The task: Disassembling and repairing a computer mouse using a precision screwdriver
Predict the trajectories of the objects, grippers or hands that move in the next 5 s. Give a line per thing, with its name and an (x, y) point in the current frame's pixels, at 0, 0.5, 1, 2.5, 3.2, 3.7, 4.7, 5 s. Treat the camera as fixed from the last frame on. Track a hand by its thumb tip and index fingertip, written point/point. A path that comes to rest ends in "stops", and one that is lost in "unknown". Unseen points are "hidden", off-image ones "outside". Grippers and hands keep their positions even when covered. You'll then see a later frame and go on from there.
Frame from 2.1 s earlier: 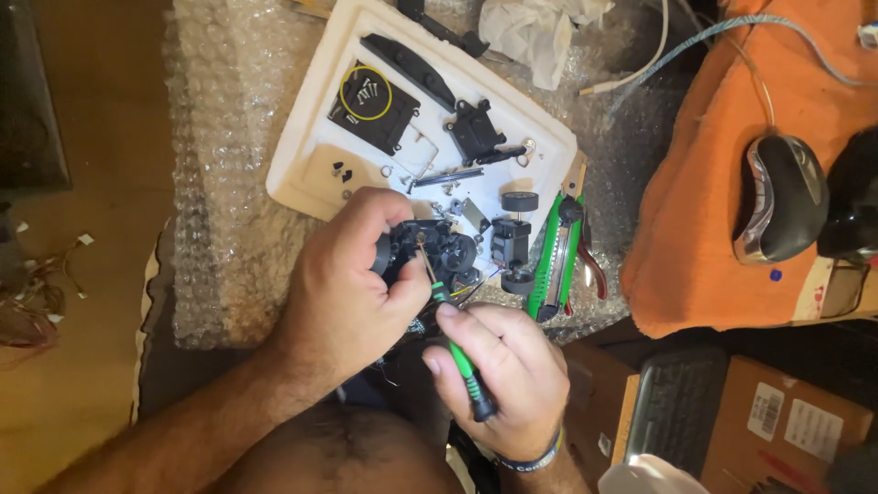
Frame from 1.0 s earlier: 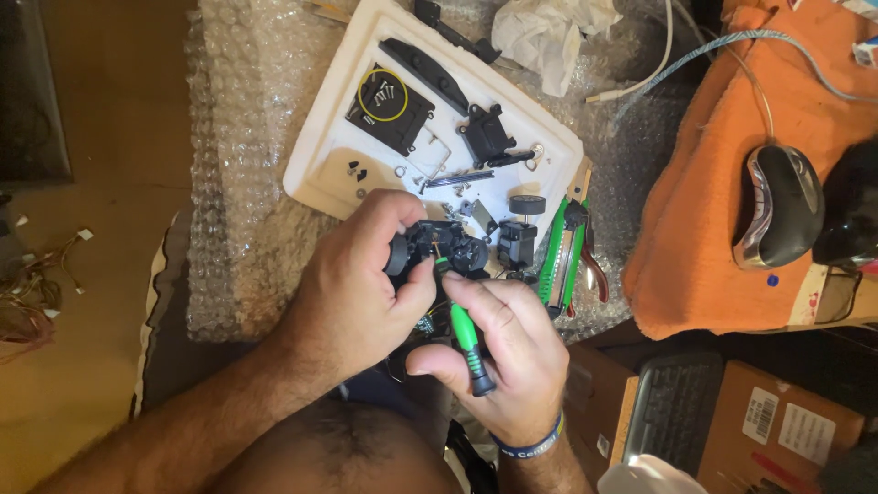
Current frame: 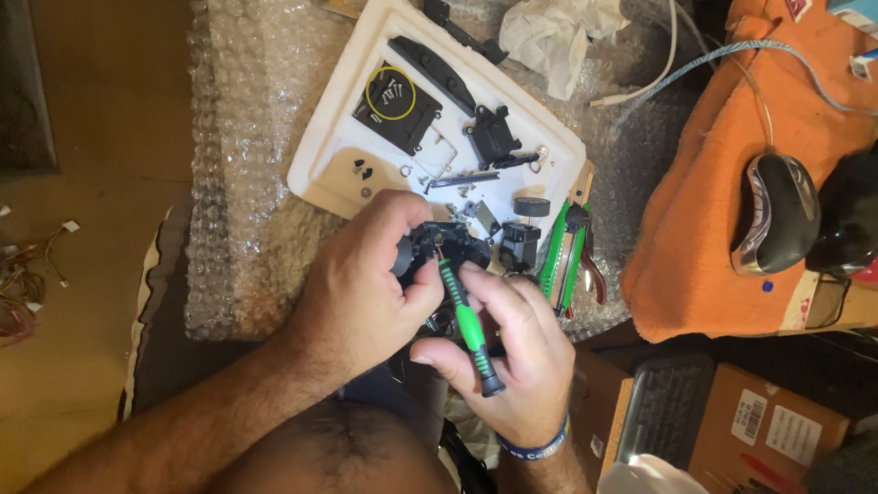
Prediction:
small flat black plastic cover strip: (516, 161) (516, 161) (516, 161) (516, 161) (516, 161) (516, 161) (524, 208) (448, 262)
right hand: (420, 356)/(472, 273) (520, 327)/(535, 298) (507, 283)/(502, 247) (519, 196)/(515, 181) (654, 227)/(654, 208) (619, 245)/(615, 225) (541, 221)/(549, 211) (466, 259)/(471, 252)

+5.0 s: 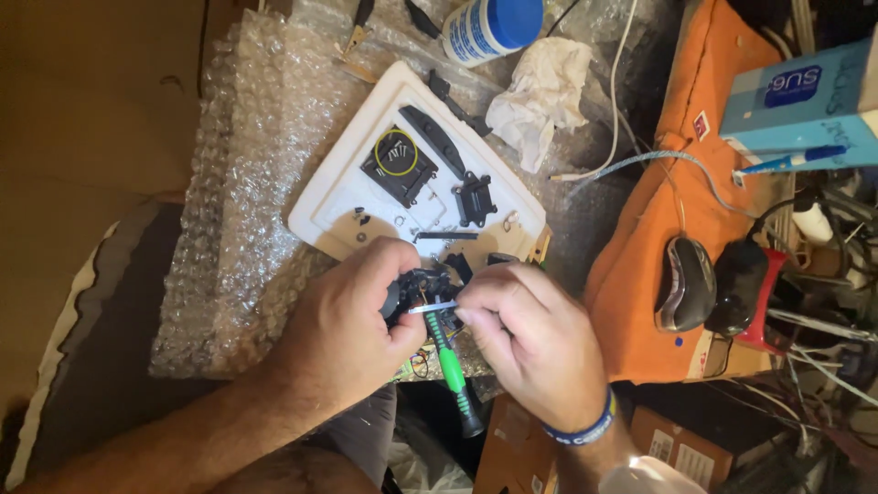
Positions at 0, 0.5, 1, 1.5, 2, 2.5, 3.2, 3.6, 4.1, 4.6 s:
small flat black plastic cover strip: (436, 307) (437, 303) (527, 307) (524, 312) (528, 302) (465, 317) (433, 310) (426, 308) (433, 311) (429, 303)
right hand: (463, 309)/(465, 302) (459, 309)/(468, 297) (535, 306)/(515, 307) (533, 311)/(506, 297) (524, 311)/(530, 295) (475, 319)/(491, 274) (459, 306)/(452, 304) (451, 301)/(444, 302) (462, 306)/(458, 306) (454, 301)/(455, 303)

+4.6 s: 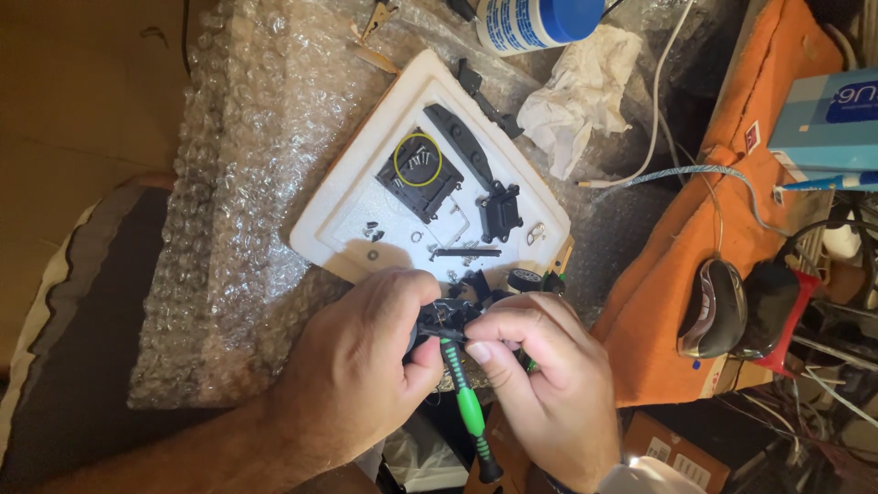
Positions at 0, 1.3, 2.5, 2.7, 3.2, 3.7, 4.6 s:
green precision screwdriver: (471, 410) (464, 415) (451, 407) (452, 406) (450, 402) (452, 401) (459, 381)
small flat black plastic cover strip: (443, 332) (464, 325) (447, 315) (449, 311) (451, 313) (451, 319) (446, 320)
right hand: (475, 341)/(475, 340) (461, 330)/(480, 322) (440, 326)/(476, 315) (439, 320)/(480, 325) (441, 322)/(471, 314) (449, 331)/(471, 315) (457, 328)/(479, 322)

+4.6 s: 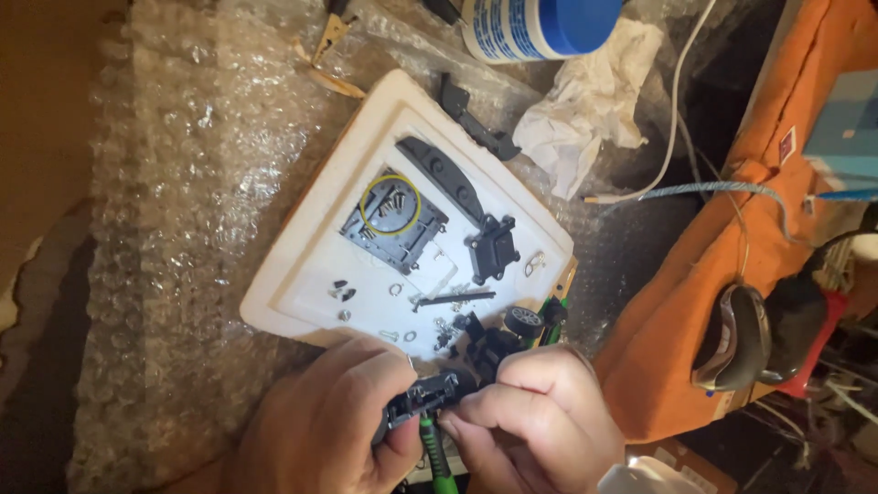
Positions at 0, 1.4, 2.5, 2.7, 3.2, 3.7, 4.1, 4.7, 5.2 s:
green precision screwdriver: (443, 482) outside outside outside outside outside outside outside outside
small flat black plastic cover strip: (428, 399) (559, 417) (423, 431) (413, 415) (404, 408) (417, 409) (412, 409) (422, 398) (424, 396)
left hand: (408, 419)/(407, 366) (396, 394)/(404, 358) (374, 406)/(403, 366) (380, 405)/(400, 369) (370, 395)/(392, 373) (370, 398)/(396, 368) (381, 398)/(399, 373) stops
right hand: (441, 408)/(467, 400) (579, 435)/(581, 407) (460, 438)/(470, 420) (444, 427)/(447, 417) (422, 414)/(431, 395) (447, 424)/(457, 408) (440, 421)/(449, 411) (429, 412)/(448, 411) (425, 403)/(451, 437)

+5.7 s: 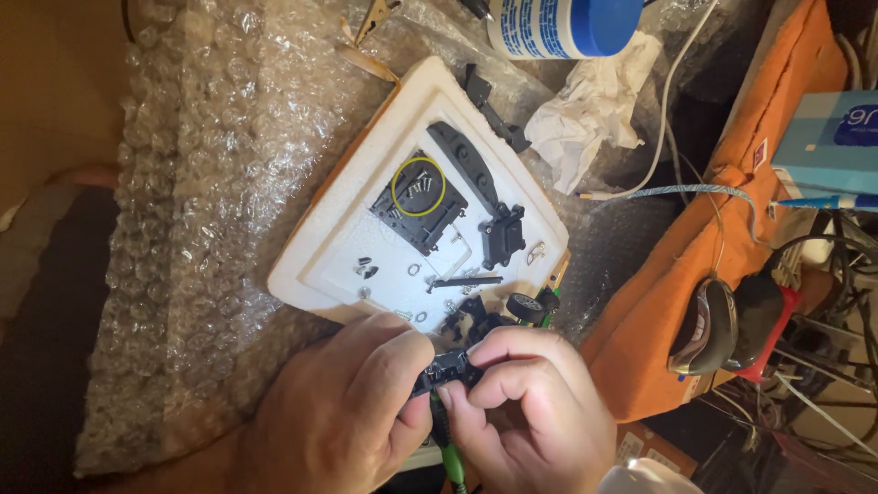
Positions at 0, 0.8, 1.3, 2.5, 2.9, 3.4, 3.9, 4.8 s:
left hand: (417, 380)/(424, 346) (412, 374)/(427, 351) (414, 374)/(424, 354) (413, 371)/(424, 360) (417, 377)/(427, 360) (420, 375)/(431, 355) (419, 380)/(430, 365) (418, 377)/(431, 371)
right hand: (446, 379)/(477, 403) (446, 379)/(479, 410) (447, 382)/(473, 396) (446, 378)/(478, 389) (447, 380)/(474, 402) (452, 377)/(482, 404) (451, 383)/(486, 410) (449, 391)/(457, 389)

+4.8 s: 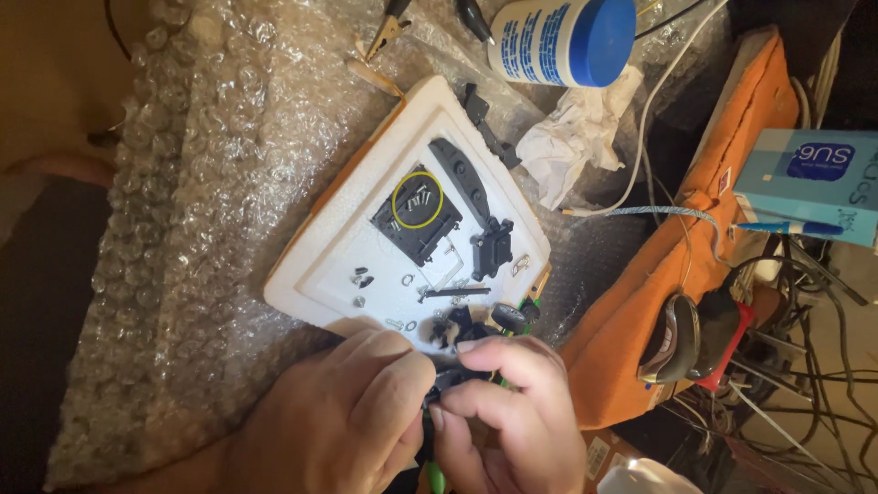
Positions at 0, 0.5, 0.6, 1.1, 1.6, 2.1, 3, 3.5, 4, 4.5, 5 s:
small flat black plastic cover strip: (453, 380) (438, 386) (439, 393) (538, 487) (486, 437) (437, 398) (435, 394) (432, 392) (448, 393) stops
left hand: (410, 386)/(422, 381) (389, 403)/(418, 368) (388, 406)/(420, 368) (403, 385)/(428, 352) (395, 384)/(421, 361) (390, 388)/(424, 353) (393, 392)/(425, 355) (391, 390)/(414, 371) (406, 386)/(427, 364) (402, 383)/(421, 372) (406, 391)/(420, 379)
right hand: (439, 400)/(446, 398) (444, 414)/(446, 409) (446, 422)/(449, 417) (546, 493)/(584, 457) (500, 453)/(523, 442) (456, 414)/(468, 406) (438, 407)/(458, 409) (439, 404)/(450, 410) (448, 401)/(481, 410) (444, 398)/(489, 418) (440, 400)/(491, 420)

